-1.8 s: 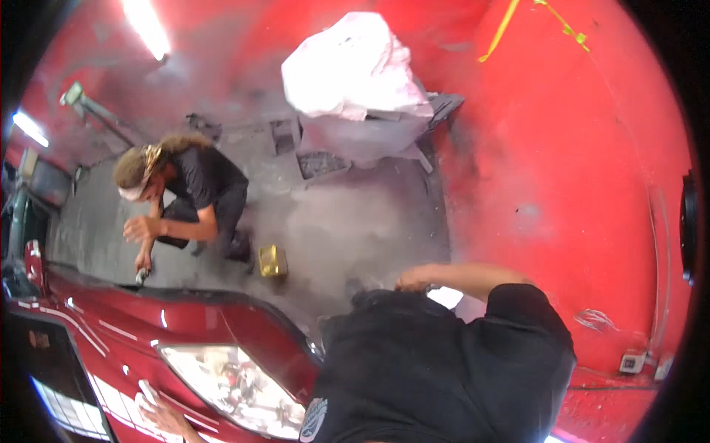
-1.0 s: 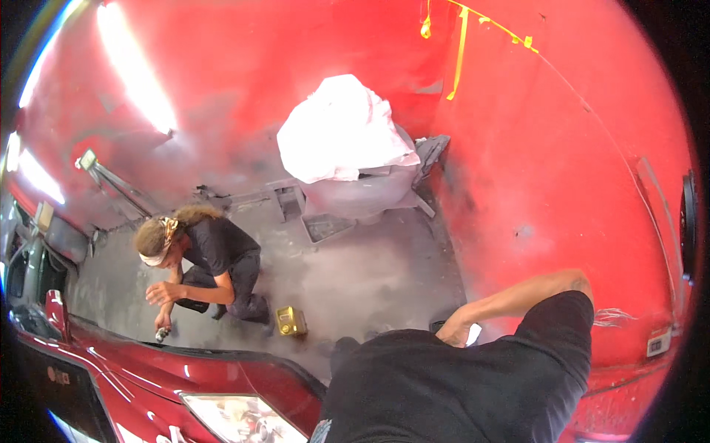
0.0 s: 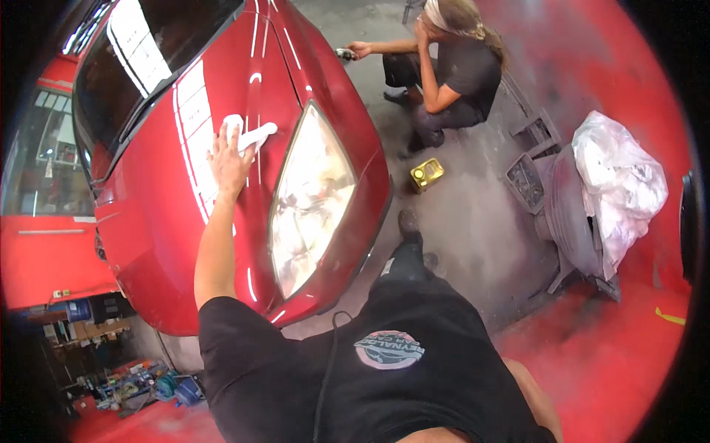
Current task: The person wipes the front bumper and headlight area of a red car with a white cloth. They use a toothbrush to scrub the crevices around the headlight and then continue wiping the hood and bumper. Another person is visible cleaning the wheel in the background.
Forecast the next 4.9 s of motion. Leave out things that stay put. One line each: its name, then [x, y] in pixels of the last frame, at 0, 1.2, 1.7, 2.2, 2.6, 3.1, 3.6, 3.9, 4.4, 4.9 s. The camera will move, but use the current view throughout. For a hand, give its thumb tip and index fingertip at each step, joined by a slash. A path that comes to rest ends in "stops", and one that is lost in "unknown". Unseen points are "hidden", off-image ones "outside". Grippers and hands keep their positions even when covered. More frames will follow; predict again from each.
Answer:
white cloth: [241, 137] [274, 56] [270, 51] [261, 56] [280, 46] [275, 48] [291, 121] [291, 124] [273, 82] [255, 47]
left hand: [251, 145]/[237, 126] [290, 53]/[284, 38] [286, 44]/[283, 30] [281, 49]/[278, 34] [282, 43]/[283, 32] [278, 47]/[277, 34] [297, 120]/[275, 111] [297, 124]/[275, 111] [279, 80]/[269, 65] [263, 45]/[259, 38]
right hand: [489, 351]/[484, 343] [499, 303]/[497, 309] [513, 267]/[508, 278] [484, 216]/[486, 212] [461, 238]/[473, 221] [458, 227]/[468, 221] [456, 223]/[465, 222] [455, 223]/[464, 220] [457, 225]/[466, 223] [461, 240]/[465, 235]

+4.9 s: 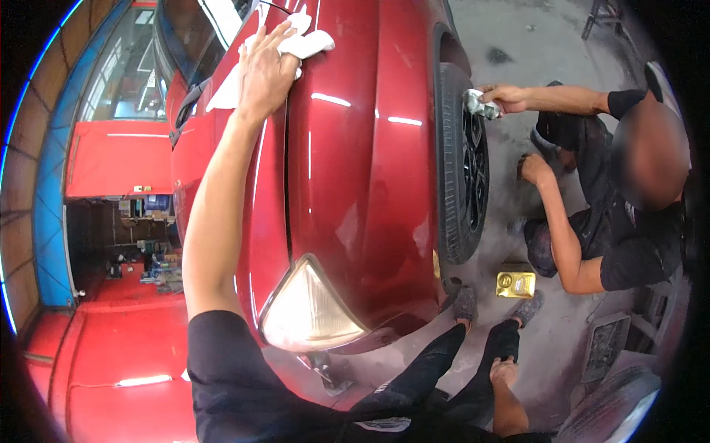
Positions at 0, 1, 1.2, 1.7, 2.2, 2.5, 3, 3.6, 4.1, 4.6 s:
white cloth: [277, 55] [263, 231] [260, 298] [272, 246] [271, 180] [269, 156] [306, 247] [338, 130] [297, 252] [271, 63]
left hand: [288, 52]/[291, 31] [277, 239]/[265, 206] [271, 297]/[257, 272] [277, 254]/[266, 221] [285, 186]/[275, 146] [279, 155]/[272, 115] [317, 260]/[323, 228] [371, 145]/[377, 109] [303, 276]/[308, 247] [279, 74]/[272, 55]

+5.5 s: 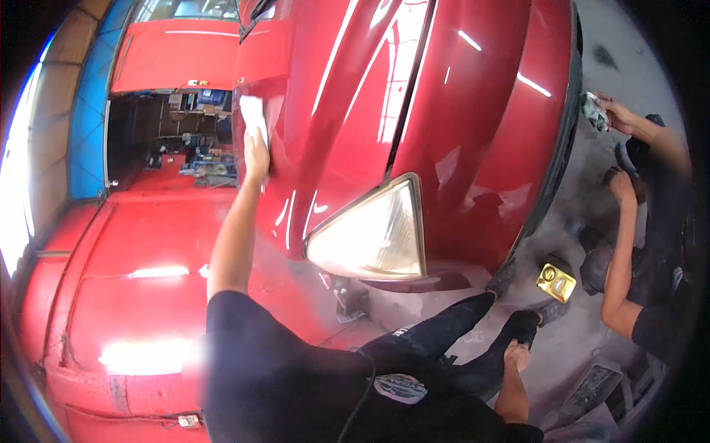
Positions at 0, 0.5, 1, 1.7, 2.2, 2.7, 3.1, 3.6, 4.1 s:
white cloth: [254, 122] [296, 201] outside outside [368, 138] [355, 163] [348, 132] [323, 204] [309, 229]
left hand: [260, 128]/[255, 124] [302, 200]/[286, 178] outside outside [379, 154]/[384, 112] [372, 183]/[377, 147] [378, 148]/[371, 111] [342, 215]/[334, 190] [318, 238]/[311, 218]
right hand: [516, 340]/[521, 349] [515, 340]/[522, 346] [515, 343]/[521, 350] [511, 342]/[516, 348] [490, 361]/[506, 360] [504, 375]/[515, 370] [509, 378]/[518, 373] [522, 374]/[529, 366] [517, 375]/[527, 364]

